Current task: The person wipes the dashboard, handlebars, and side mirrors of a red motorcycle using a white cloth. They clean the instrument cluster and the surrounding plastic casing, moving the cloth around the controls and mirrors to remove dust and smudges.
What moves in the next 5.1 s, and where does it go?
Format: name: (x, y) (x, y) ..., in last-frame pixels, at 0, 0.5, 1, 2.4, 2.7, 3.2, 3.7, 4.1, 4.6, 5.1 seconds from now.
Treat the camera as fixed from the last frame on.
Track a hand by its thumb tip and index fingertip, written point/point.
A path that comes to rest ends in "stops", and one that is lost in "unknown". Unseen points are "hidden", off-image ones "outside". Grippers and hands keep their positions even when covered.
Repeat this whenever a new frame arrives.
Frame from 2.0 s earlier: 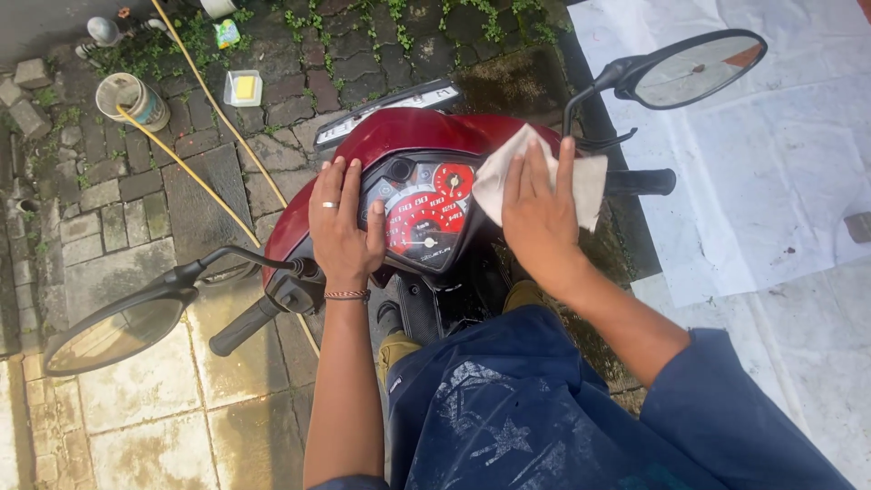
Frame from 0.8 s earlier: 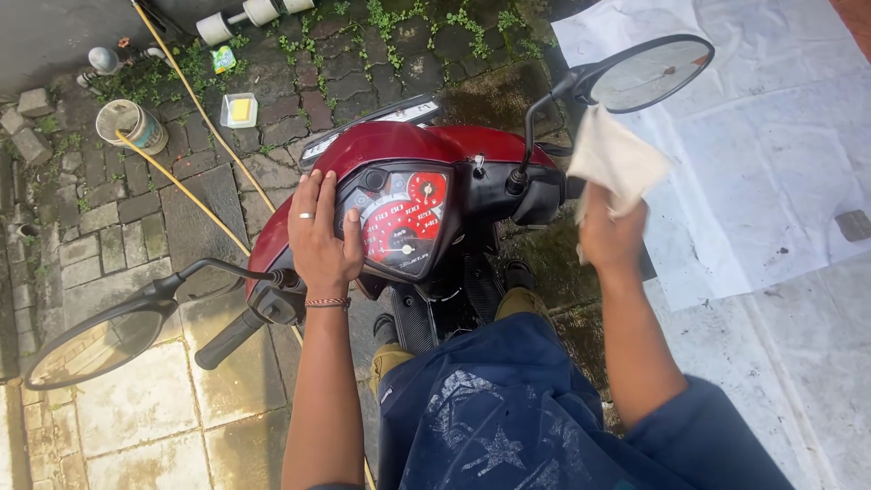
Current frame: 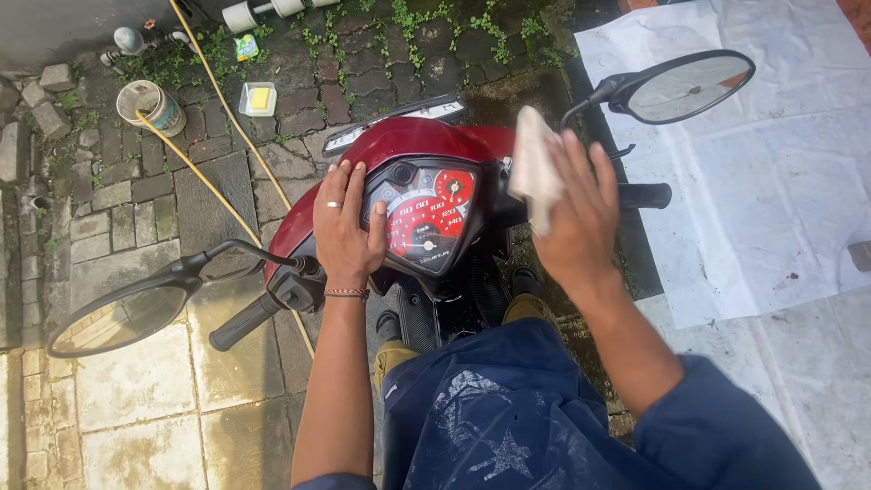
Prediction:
white cloth: (535, 169) (477, 257) (457, 244) (545, 171) (431, 221) (516, 159) (392, 250) (471, 248) (396, 256) (449, 270)
left hand: (383, 202)/(364, 165) (382, 206)/(361, 166) (382, 206)/(362, 165) (334, 279)/(268, 281) (340, 275)/(295, 252) (337, 282)/(291, 248) (337, 287)/(295, 251) (330, 290)/(292, 251) (320, 291)/(292, 252) (320, 291)/(293, 253)
right hand: (538, 183)/(538, 171) (503, 257)/(482, 222) (451, 259)/(445, 229) (537, 197)/(541, 162) (425, 233)/(394, 212) (513, 177)/(518, 147) (376, 272)/(357, 259) (481, 248)/(444, 230) (378, 276)/(356, 269) (461, 284)/(426, 283)

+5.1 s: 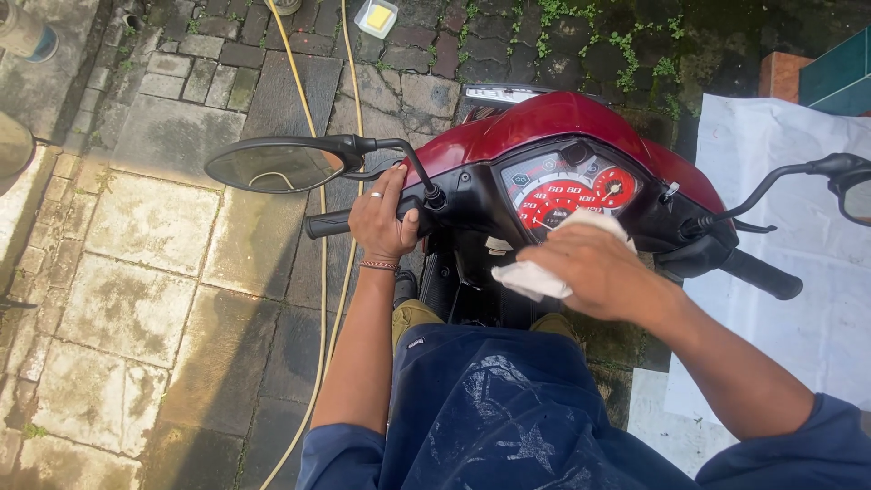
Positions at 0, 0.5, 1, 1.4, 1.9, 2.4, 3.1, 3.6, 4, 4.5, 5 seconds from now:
white cloth: (558, 256) (534, 243) (615, 270) (482, 186) (481, 160) (465, 228) (496, 264) (474, 268) (428, 270) (441, 229) (498, 282)
left hand: (419, 214)/(407, 166) (416, 212)/(404, 165) (418, 204)/(403, 162) (415, 211)/(403, 160) (413, 211)/(404, 162) (409, 212)/(399, 161) (407, 213)/(403, 163) (402, 206)/(401, 159) (407, 214)/(400, 163) stops
right hand: (561, 274)/(529, 257) (511, 266)/(497, 254) (636, 276)/(626, 258) (450, 190)/(440, 163) (491, 174)/(488, 142) (463, 242)/(440, 213) (498, 274)/(477, 248) (487, 234)/(489, 243) (427, 251)/(430, 250) (429, 245)/(445, 211) (477, 298)/(474, 317)

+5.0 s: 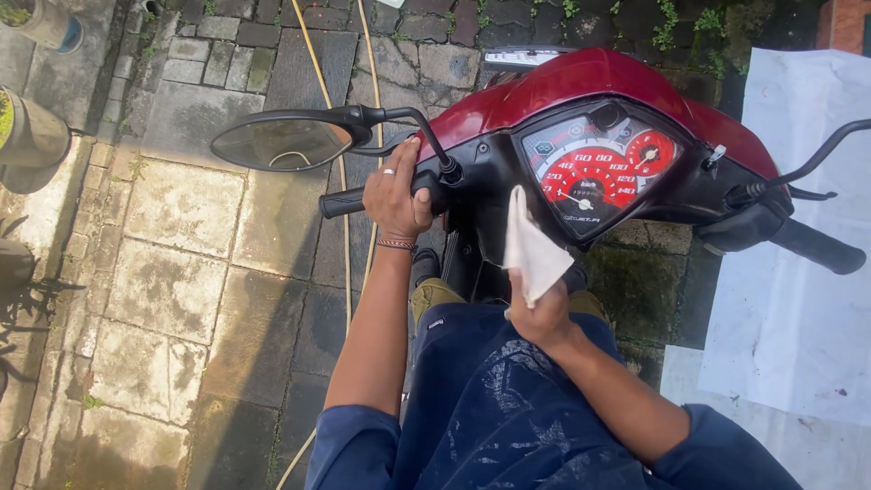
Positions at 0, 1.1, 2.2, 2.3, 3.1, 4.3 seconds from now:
white cloth: (531, 252) (723, 222) (589, 295) (684, 256) (689, 253) (702, 142)
left hand: (431, 191)/(419, 134) (426, 183)/(423, 135) (433, 182)/(430, 137) (434, 179)/(434, 132) (572, 141)/(564, 82) (574, 145)/(564, 82)
right hand: (509, 270)/(507, 289) (685, 239)/(711, 226) (601, 284)/(600, 252) (679, 272)/(697, 251) (656, 259)/(680, 245) (682, 162)/(714, 131)

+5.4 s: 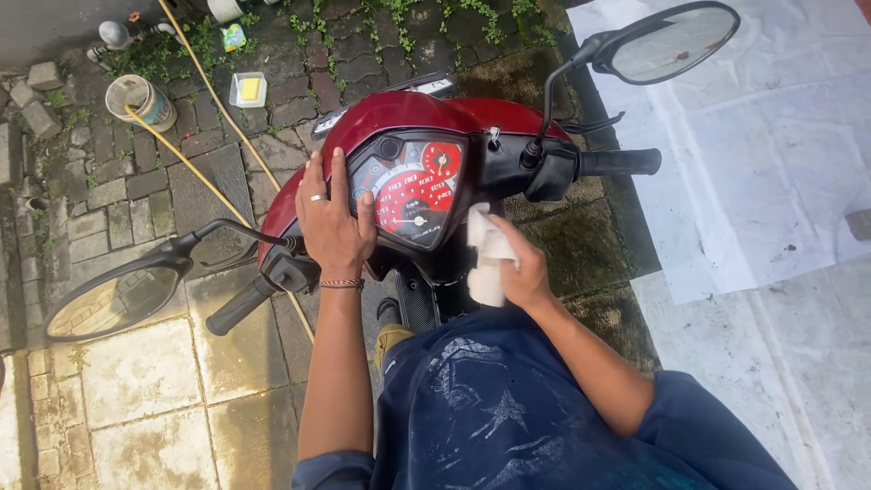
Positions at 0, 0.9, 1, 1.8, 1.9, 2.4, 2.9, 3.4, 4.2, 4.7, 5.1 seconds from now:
white cloth: (487, 253) (560, 227) (590, 223) (553, 256) (614, 227) (550, 227) (543, 179) (535, 211) (610, 165) (645, 183) (616, 177)
left hand: (371, 192)/(339, 150) (480, 165)/(458, 122) (482, 164)/(459, 121) (485, 168)/(460, 122) (484, 166)/(459, 121) (483, 166)/(459, 120) (481, 168)/(458, 124) (483, 170)/(459, 123) (482, 166)/(457, 126) (479, 164)/(457, 127) (563, 208)/(569, 167)
right hand: (504, 248)/(491, 217) (566, 230)/(561, 209) (602, 229)/(621, 210) (564, 244)/(553, 228) (625, 237)/(628, 214) (562, 238)/(553, 218) (543, 190)/(536, 179) (542, 223)/(523, 211) (600, 177)/(593, 173) (647, 188)/(655, 171) (595, 200)/(613, 166)

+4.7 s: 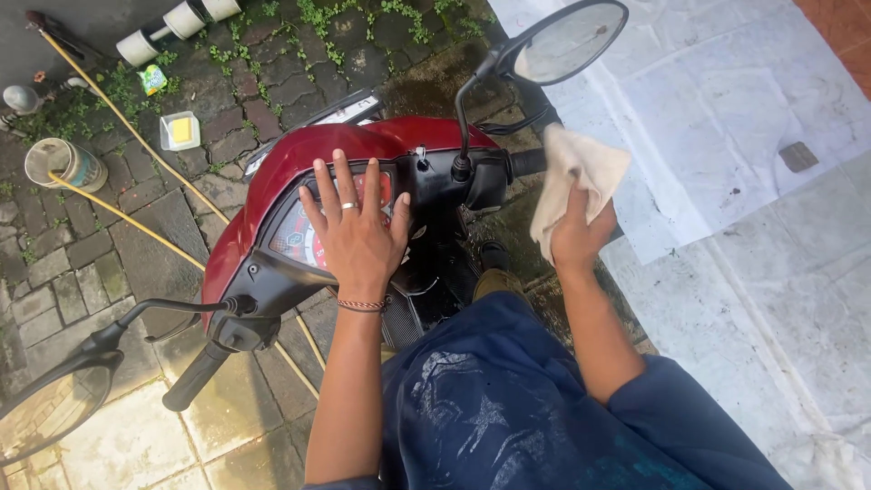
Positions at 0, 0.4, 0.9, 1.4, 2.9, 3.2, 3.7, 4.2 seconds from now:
white cloth: (577, 180) (551, 174) (532, 215) (317, 332) (225, 405) (60, 421) (165, 325) (219, 320)
left hand: (406, 192)/(374, 159) (500, 220)/(495, 180) (500, 238)/(481, 189) (307, 358)/(314, 346) (193, 443)/(197, 416) (118, 387)/(52, 415) (221, 308)/(176, 302) (268, 322)/(240, 305)
right hand: (579, 184)/(585, 165) (536, 200)/(547, 164) (546, 207)/(543, 184) (326, 317)/(308, 265) (214, 305)/(198, 284) (145, 310)/(124, 290) (222, 243)/(179, 247) (236, 288)/(220, 272)

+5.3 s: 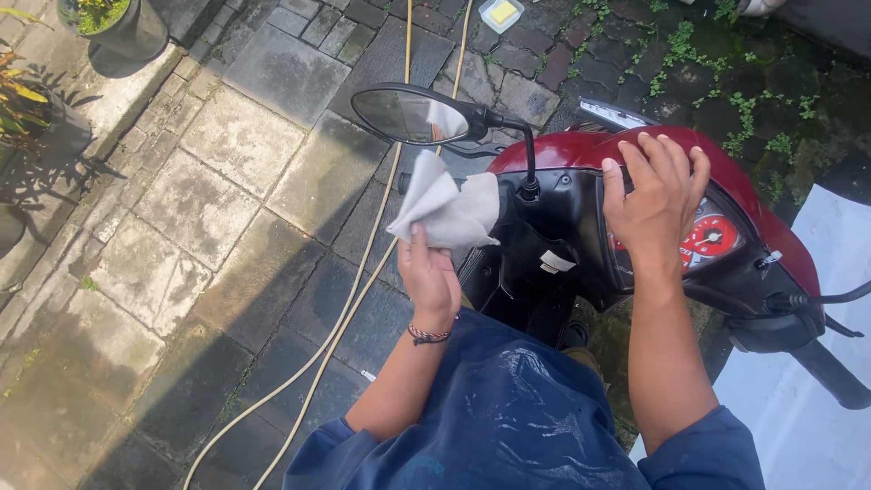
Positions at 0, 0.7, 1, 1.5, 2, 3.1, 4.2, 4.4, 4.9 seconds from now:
white cloth: (446, 207) (463, 217) (427, 212) (432, 188) (514, 291) (864, 319) (739, 222) (731, 230) (668, 305)
left hand: (416, 227)/(415, 202) (471, 239)/(473, 220) (402, 203)/(405, 201) (466, 201)/(465, 171) (509, 290)/(505, 276) (663, 212)/(674, 168) (657, 190)/(654, 142) (657, 192)/(649, 145) (650, 191)/(645, 145)
right hand: (607, 157)/(621, 144) (503, 195)/(502, 171) (499, 194)/(497, 168) (501, 197)/(498, 170) (522, 322)/(577, 257) (814, 319)/outside (712, 229)/(717, 188) (689, 253)/(708, 201) (654, 326)/(656, 281)

